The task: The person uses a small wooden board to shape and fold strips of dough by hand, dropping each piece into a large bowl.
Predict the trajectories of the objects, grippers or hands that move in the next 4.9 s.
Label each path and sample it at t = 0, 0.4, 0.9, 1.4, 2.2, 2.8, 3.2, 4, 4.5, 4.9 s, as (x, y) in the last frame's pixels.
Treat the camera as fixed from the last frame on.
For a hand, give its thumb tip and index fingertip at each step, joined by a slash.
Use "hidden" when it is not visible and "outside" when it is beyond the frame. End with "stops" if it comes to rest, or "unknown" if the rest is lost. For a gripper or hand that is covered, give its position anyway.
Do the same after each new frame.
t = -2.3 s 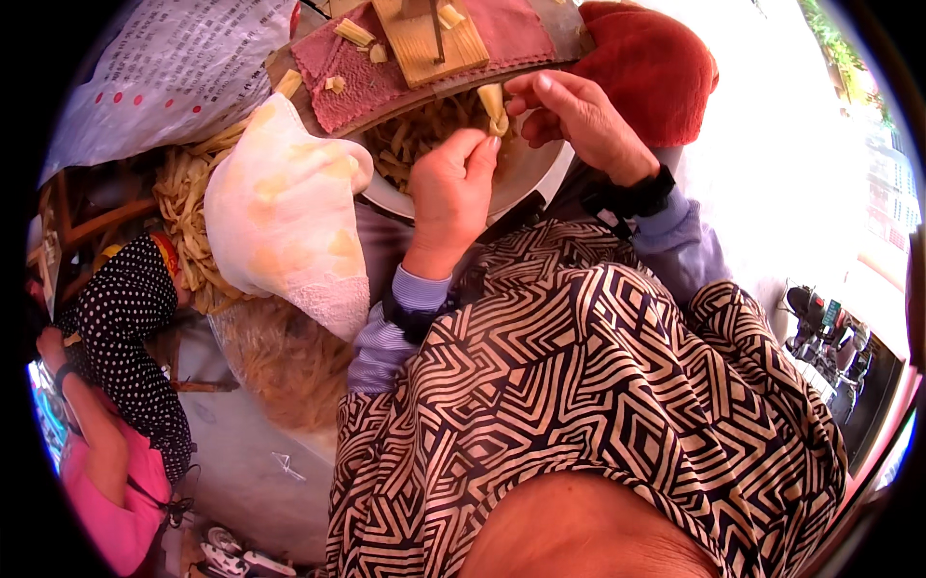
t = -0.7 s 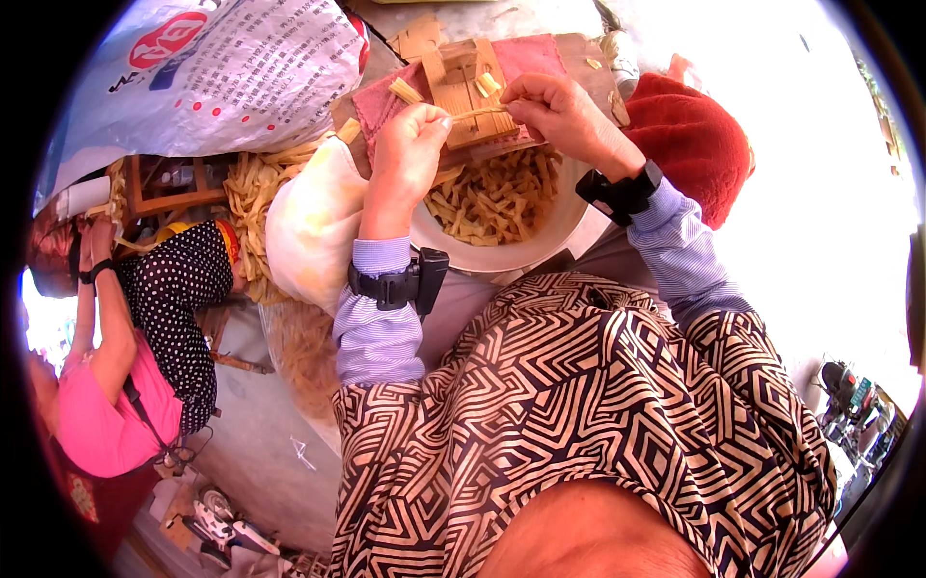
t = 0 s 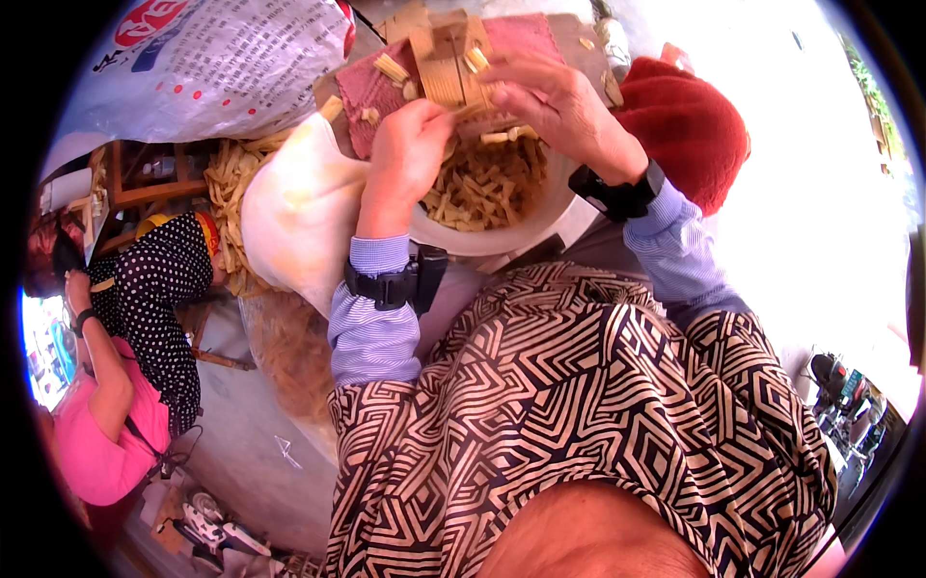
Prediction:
long pale yellow dough strip: (460, 116) (519, 185) (512, 101) (521, 127) (485, 148) (453, 73) (457, 87) (571, 95) (521, 125) (520, 121)
left hand: (450, 116)/(446, 125) (485, 97)/(502, 114) (516, 129)/(522, 121) (505, 138)/(509, 123) (471, 175)/(467, 182) (428, 79)/(433, 82) (429, 86)/(428, 89) (541, 104)/(559, 116) (505, 138)/(509, 118) (513, 132)/(511, 118)
right hand: (494, 98)/(488, 81) (510, 166)/(487, 190) (523, 109)/(524, 97) (517, 120)/(502, 138) (528, 118)/(520, 87) (482, 64)/(480, 60) (497, 80)/(495, 69) (549, 95)/(535, 108) (516, 124)/(505, 133) (514, 134)/(507, 126)

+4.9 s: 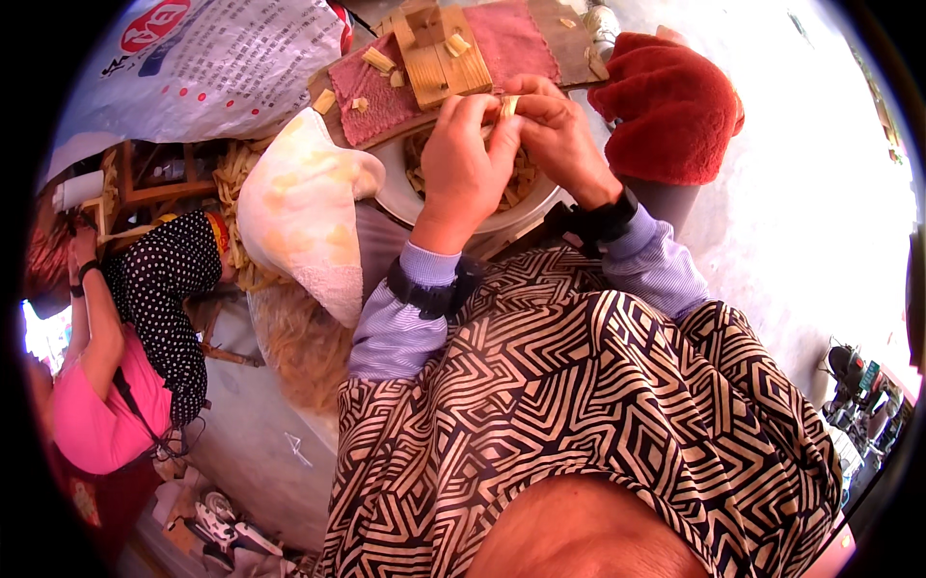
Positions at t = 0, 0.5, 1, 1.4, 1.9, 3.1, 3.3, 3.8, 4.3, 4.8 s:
long pale yellow dough strip: (508, 108) (487, 124) (482, 109) (453, 75) (453, 96) (508, 119) (500, 104) (478, 124) (480, 97) (480, 92)
left hand: (501, 119)/(498, 106) (475, 155)/(470, 158) (463, 117)/(462, 117) (429, 79)/(430, 83) (457, 99)/(462, 102) (499, 127)/(498, 109) (495, 112)/(483, 107) (457, 142)/(454, 143) (449, 122)/(456, 133) (455, 99)/(459, 114)
right hand: (502, 121)/(496, 114) (532, 85)/(514, 65) (509, 100)/(502, 100) (485, 65)/(480, 62) (461, 82)/(466, 80) (507, 109)/(485, 124) (496, 118)/(489, 112) (505, 104)/(495, 74) (516, 90)/(511, 78) (503, 76)/(497, 85)

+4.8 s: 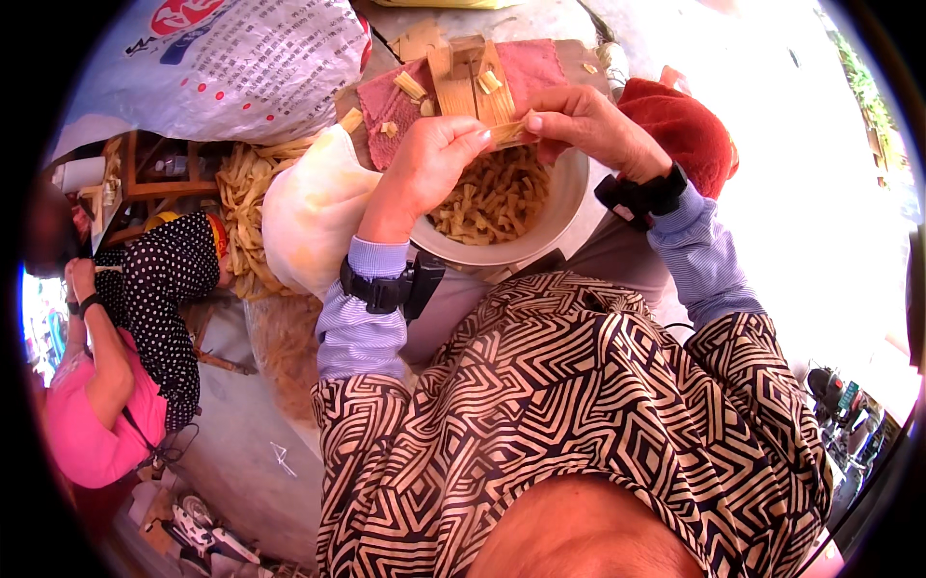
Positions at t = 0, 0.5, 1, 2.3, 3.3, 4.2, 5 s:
long pale yellow dough strip: (505, 131) (482, 114) (499, 132) (510, 149) (500, 145) (477, 135) (496, 138)
left hand: (482, 136)/(482, 149) (454, 107)/(451, 109) (489, 128)/(498, 144) (512, 157)/(505, 148) (476, 152)/(479, 161) (473, 129)/(475, 140) (494, 165)/(499, 159)
right hand: (528, 119)/(520, 126) (514, 105)/(513, 100) (503, 118)/(513, 123) (507, 159)/(499, 153) (524, 140)/(518, 143) (486, 123)/(489, 117) (501, 146)/(507, 143)

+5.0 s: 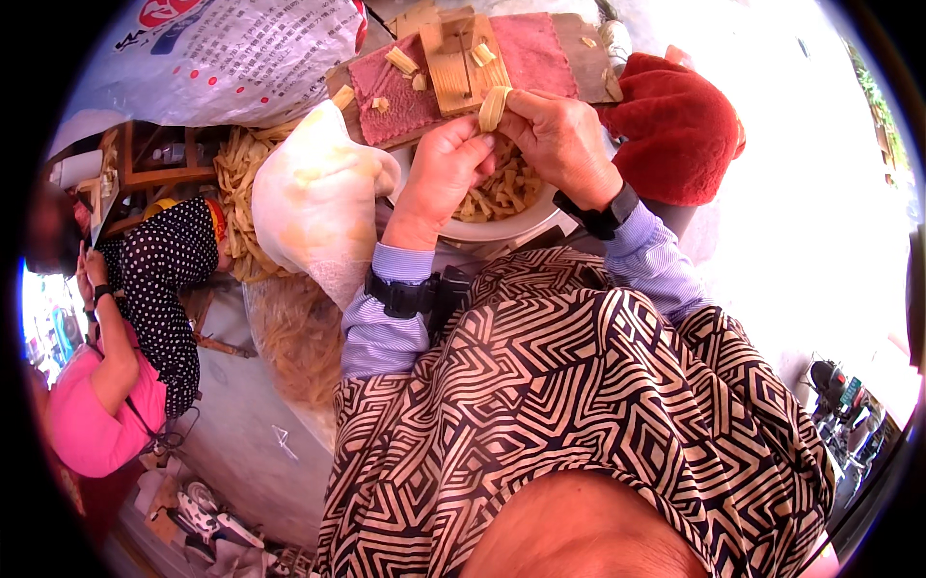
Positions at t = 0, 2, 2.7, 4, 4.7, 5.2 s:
long pale yellow dough strip: (493, 107) (492, 77) (515, 105) hidden hidden hidden
long pale yellow dough strip: hidden hidden hidden (558, 156) (525, 187) (555, 118)
left hand: (491, 135)/(497, 129) (456, 87)/(459, 92) (456, 83)/(458, 80) (438, 87)/(470, 91) (524, 167)/(520, 188) (557, 154)/(573, 135)
right hand: (499, 115)/(505, 112) (534, 73)/(550, 84) (556, 112)/(555, 111) (573, 193)/(563, 206) (534, 177)/(545, 182) (556, 125)/(559, 122)

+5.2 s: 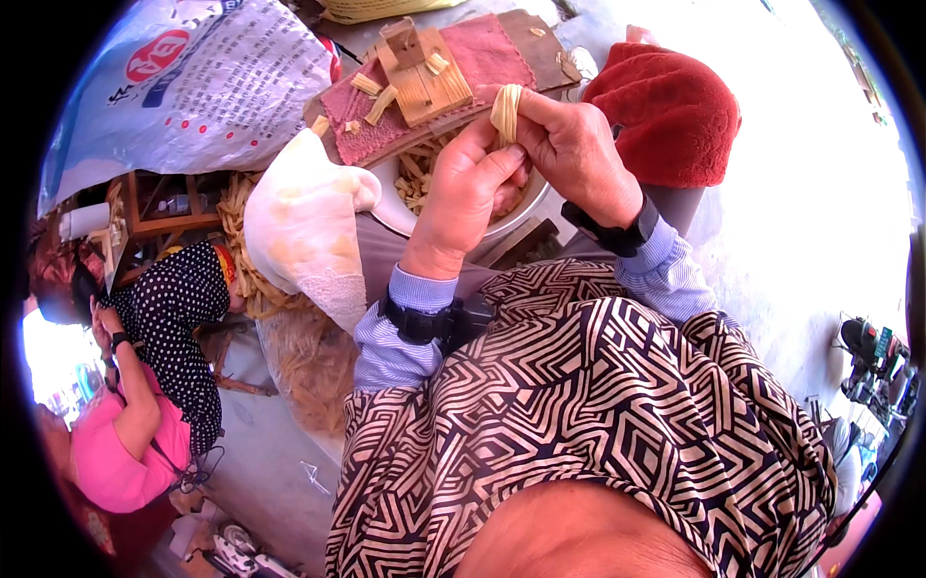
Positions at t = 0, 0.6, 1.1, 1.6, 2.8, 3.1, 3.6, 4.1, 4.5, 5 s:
long pale yellow dough strip: (506, 113) (504, 130) (488, 154) (472, 139) (463, 134) (499, 48) (497, 111) (486, 89) (467, 135) (442, 105)
left hand: (516, 148)/(530, 127) (514, 134)/(503, 106) (473, 176)/(476, 177) (479, 149)/(472, 161) (449, 100)/(458, 112) (474, 84)/(504, 84) (484, 125)/(484, 103) (481, 97)/(471, 97) (454, 169)/(461, 176) (422, 112)/(425, 123)
right hand: (508, 119)/(512, 115) (498, 135)/(484, 122) (513, 165)/(500, 125) (498, 159)/(485, 137) (459, 118)/(472, 126) (485, 55)/(454, 51) (490, 106)/(481, 121) (492, 103)/(488, 90) (500, 116)/(485, 101) (459, 88)/(457, 93)

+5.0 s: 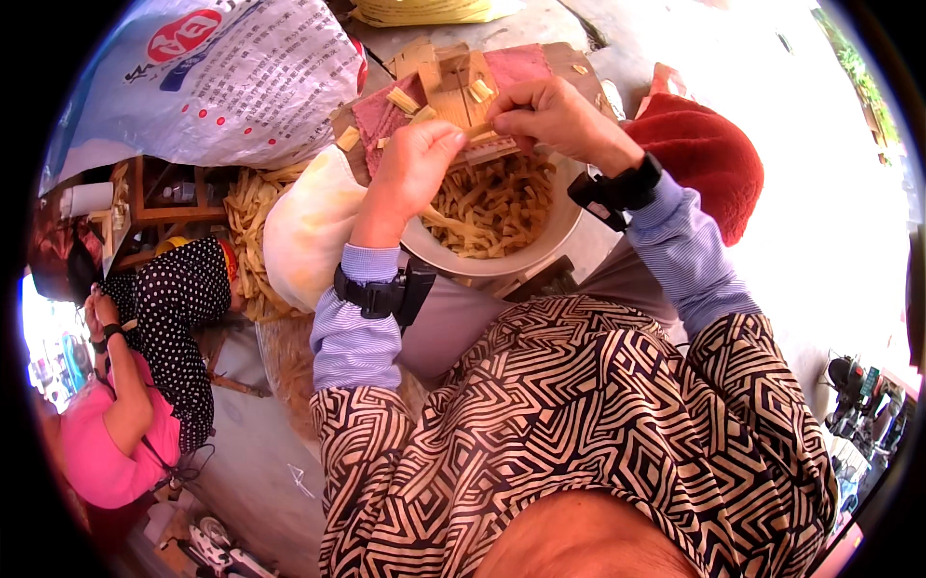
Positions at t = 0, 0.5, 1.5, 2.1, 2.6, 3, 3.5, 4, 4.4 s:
long pale yellow dough strip: (479, 133) (452, 117) (511, 141) (513, 134) (504, 163) (493, 148) (511, 133) (509, 139) (495, 185)
left hand: (460, 138)/(459, 148) (438, 113)/(432, 116) (501, 160)/(508, 152) (504, 140)/(502, 140) (487, 175)/(480, 177) (490, 155)/(484, 156) (503, 147)/(501, 141) (517, 163)/(518, 162) (514, 189)/(527, 210)
right hand: (499, 119)/(495, 123) (496, 105)/(492, 98) (514, 141)/(514, 139) (515, 145)/(512, 131) (521, 163)/(521, 159) (505, 155)/(495, 130) (521, 142)/(521, 125) (534, 154)/(521, 139) (534, 181)/(527, 176)

